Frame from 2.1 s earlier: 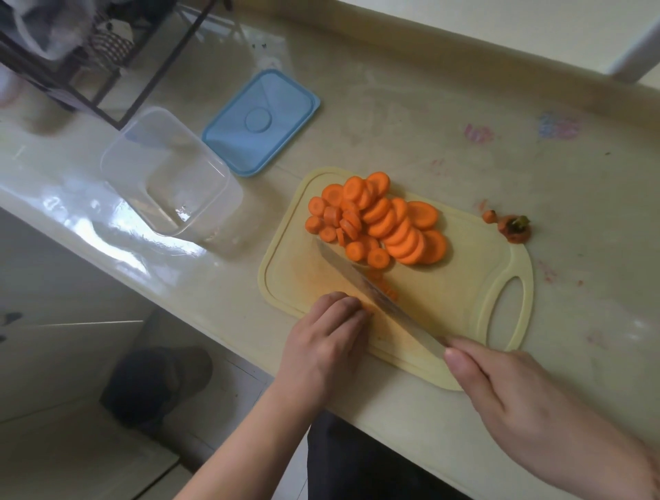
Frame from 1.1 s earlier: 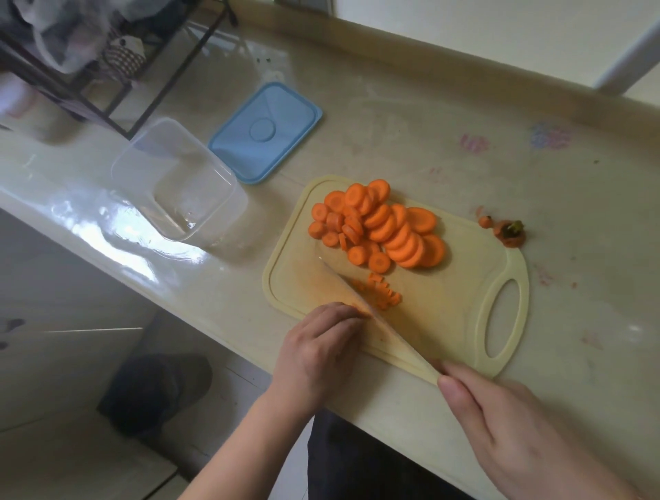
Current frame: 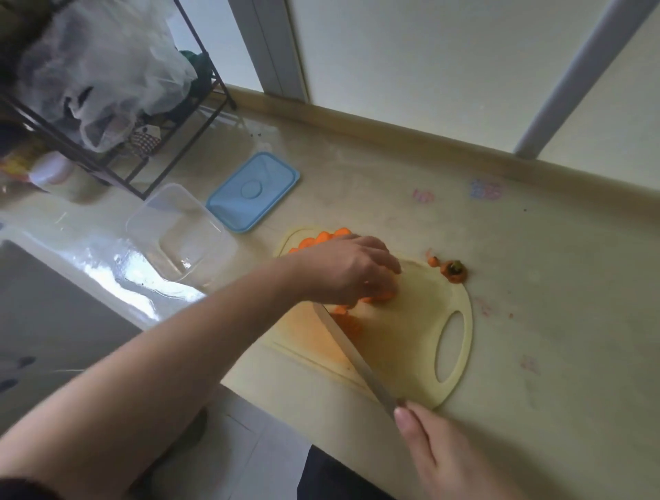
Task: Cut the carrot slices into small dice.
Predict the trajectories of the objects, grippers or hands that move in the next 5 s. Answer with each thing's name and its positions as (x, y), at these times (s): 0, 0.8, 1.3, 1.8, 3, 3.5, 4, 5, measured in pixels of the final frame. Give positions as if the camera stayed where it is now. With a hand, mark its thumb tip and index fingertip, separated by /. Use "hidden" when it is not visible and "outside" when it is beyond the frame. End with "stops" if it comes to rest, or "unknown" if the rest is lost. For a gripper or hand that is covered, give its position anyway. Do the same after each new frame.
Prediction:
steel cleaver: (359, 363) (355, 342) (369, 350) (377, 354) (439, 293) (428, 317) (445, 340) (436, 340)
pile of round carrot slices: (330, 240) (331, 233) (325, 232) (324, 232) (316, 238) (314, 259) stops
small bunch of carrot pieces: (346, 322) (346, 322) (346, 322) (358, 323) hidden (412, 276) stops
left hand: (382, 289)/(397, 283) (357, 290)/(360, 288) (345, 291)/(351, 290) (332, 296)/(345, 294) (332, 306)/(338, 302) (349, 274)/(363, 279) (441, 314)/(434, 300) (360, 334)/(358, 311)
right hand: (405, 397)/(384, 388) (405, 380)/(383, 374) (408, 370)/(388, 406) (416, 428)/(412, 454) (494, 327)/(494, 368) (477, 378)/(463, 339) (461, 376)/(471, 348) (504, 389)/(476, 361)

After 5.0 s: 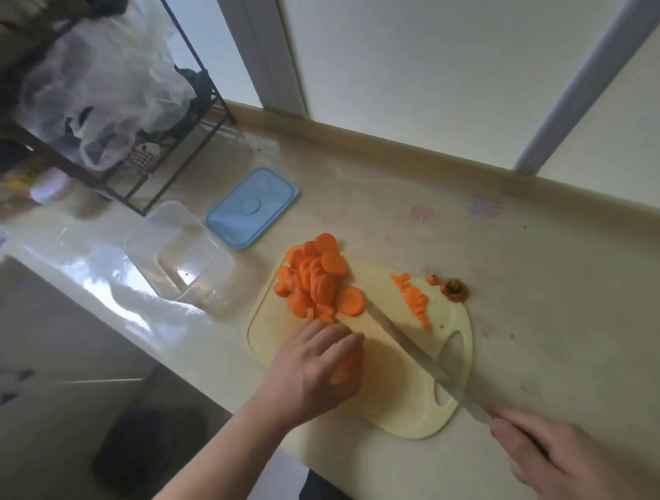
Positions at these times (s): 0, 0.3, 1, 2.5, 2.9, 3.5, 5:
steel cleaver: (433, 368) (400, 365) (389, 389) (394, 388) (401, 400) (396, 398) (382, 400)
left hand: (357, 355)/(355, 331) (358, 381)/(348, 357) (361, 381)/(367, 369) (362, 381)/(364, 372) (363, 382)/(363, 372) (364, 384)/(364, 371) (356, 383)/(356, 378)
right hand: (502, 422)/(474, 391) (459, 400)/(447, 406) (485, 463)/(436, 397) (465, 436)/(423, 411) (481, 460)/(435, 412) (489, 461)/(440, 402) (444, 444)/(411, 437)

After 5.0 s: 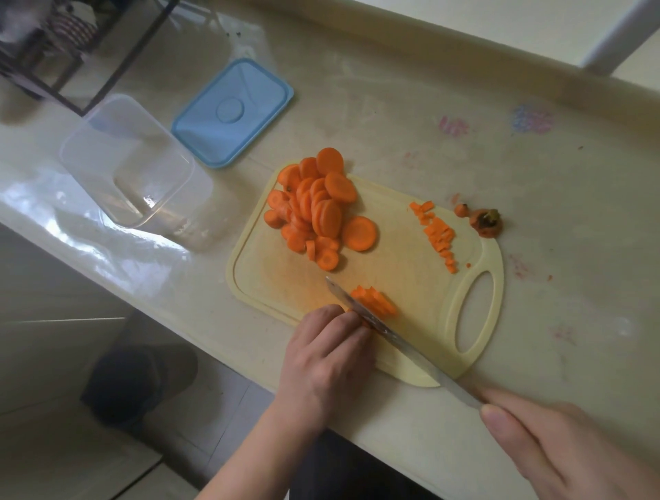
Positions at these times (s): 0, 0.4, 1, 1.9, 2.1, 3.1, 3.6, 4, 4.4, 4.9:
steel cleaver: (412, 354) (400, 344) (416, 359) (401, 359) (407, 378) (456, 418) (496, 404) (522, 384) (521, 373) (533, 375)
stack of carrot slices: (368, 305) (371, 306) (370, 305) (371, 314) (378, 318) (376, 311) (375, 318) (371, 317) (368, 311) (367, 318)
left hand: (366, 328)/(364, 323) (364, 330)/(366, 321) (361, 331)/(362, 321) (338, 336)/(339, 330) (237, 301)/(247, 299) (356, 300)/(360, 305) (358, 302)/(367, 303) (359, 290)/(378, 281) (354, 286)/(372, 280) (354, 336)/(376, 282)
right hand: (504, 412)/(449, 397) (496, 410)/(435, 362) (518, 427)/(447, 382) (514, 440)/(449, 381) (501, 435)/(476, 386) outside/(536, 433) (623, 497)/(578, 435) (628, 474)/(603, 434) (627, 463)/(598, 418) (652, 475)/(576, 438)

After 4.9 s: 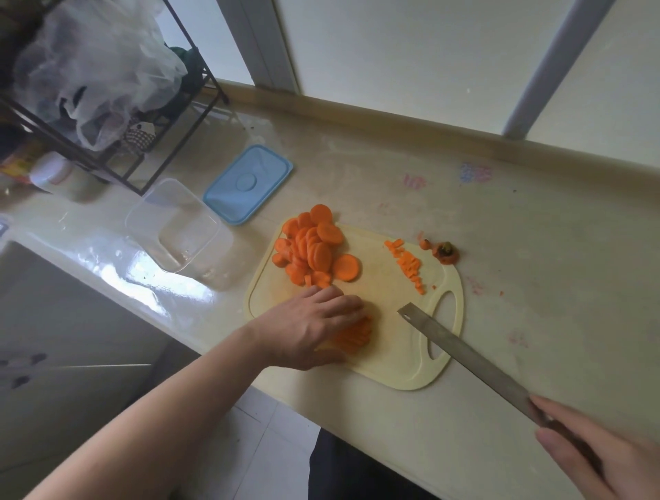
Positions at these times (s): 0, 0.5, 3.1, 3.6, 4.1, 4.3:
steel cleaver: (476, 365) (429, 336) (406, 337) (405, 342) (405, 331) (400, 347)
stack of carrot slices: (354, 334) (376, 332) (381, 321) stops
left hand: (345, 350)/(361, 305) (382, 340)/(371, 316) (379, 336)/(380, 327) (376, 337)/(382, 324) (376, 340)/(374, 332) (373, 341)/(374, 335)
right hand: (548, 422)/(520, 417) (468, 389)/(454, 389) (449, 364)/(434, 366) (451, 395)/(418, 385) (461, 370)/(432, 384) (484, 413)/(441, 371)

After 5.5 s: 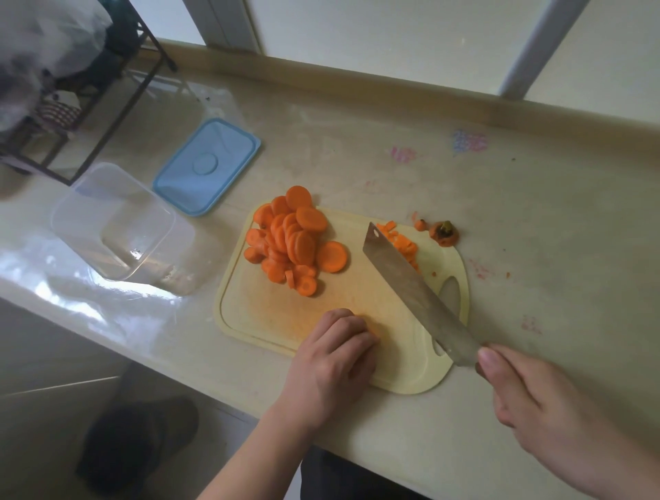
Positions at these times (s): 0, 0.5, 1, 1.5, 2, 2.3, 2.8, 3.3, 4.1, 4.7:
steel cleaver: (425, 304) (422, 342) (418, 380) (417, 343) (408, 377) (404, 374) (400, 354) (435, 315) (456, 312) (444, 327)
stack of carrot slices: (369, 326) (366, 329) (365, 334) (361, 329) (363, 335) (360, 332) (366, 304) (392, 269) (400, 276) (400, 270)
left hand: (369, 338)/(367, 334) (364, 338)/(361, 334) (364, 335)/(363, 333) (363, 338)/(361, 337) (361, 341)/(359, 341) (359, 339)/(359, 337) (361, 342)/(358, 339) (357, 338)/(366, 332) (354, 293)/(367, 291) (385, 289)/(379, 291)
right hand: (494, 355)/(486, 384) (524, 426)/(466, 400) (461, 458)/(442, 479) (523, 422)/(467, 401) (457, 425)/(436, 433) (467, 454)/(443, 445) (471, 400)/(483, 426) (518, 361)/(524, 390) (558, 375)/(507, 361) (509, 357)/(491, 319)

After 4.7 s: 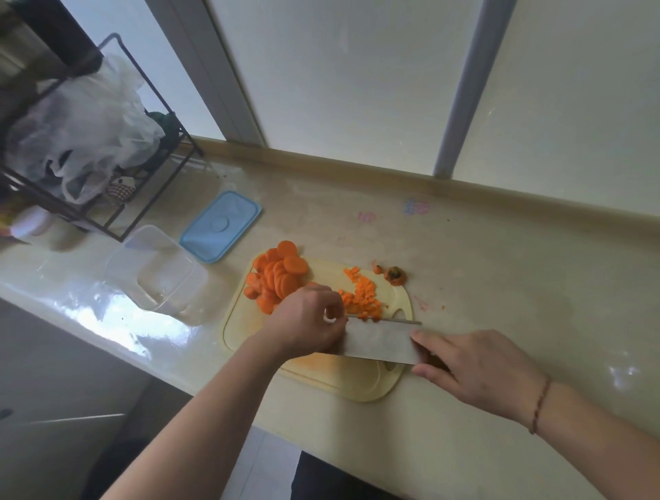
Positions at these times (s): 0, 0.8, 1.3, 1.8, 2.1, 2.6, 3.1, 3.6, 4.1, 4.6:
steel cleaver: (379, 341) (373, 340) (368, 342) (364, 361) (369, 363) (380, 317) (342, 357) (345, 363) (339, 348) (346, 367)
stack of carrot slices: hidden hidden hidden (312, 295) (260, 282) (314, 356) (326, 352) (330, 346) stops
left hand: (343, 316)/(340, 318) (353, 299)/(356, 292) (338, 289)/(350, 286) (311, 303)/(321, 274) (276, 283)/(265, 260) (322, 366)/(316, 341) (329, 359)/(332, 345) (331, 365)/(333, 350) (333, 358)/(331, 350) (329, 359)/(329, 352)
right hand: (417, 359)/(417, 337) (412, 362)/(412, 332) (411, 364)/(414, 336) (416, 387)/(420, 360) (421, 392)/(414, 380) (423, 335)/(429, 362) (378, 398)/(376, 379) (377, 407)/(371, 395) (382, 376)/(370, 377) (401, 404)/(383, 395)

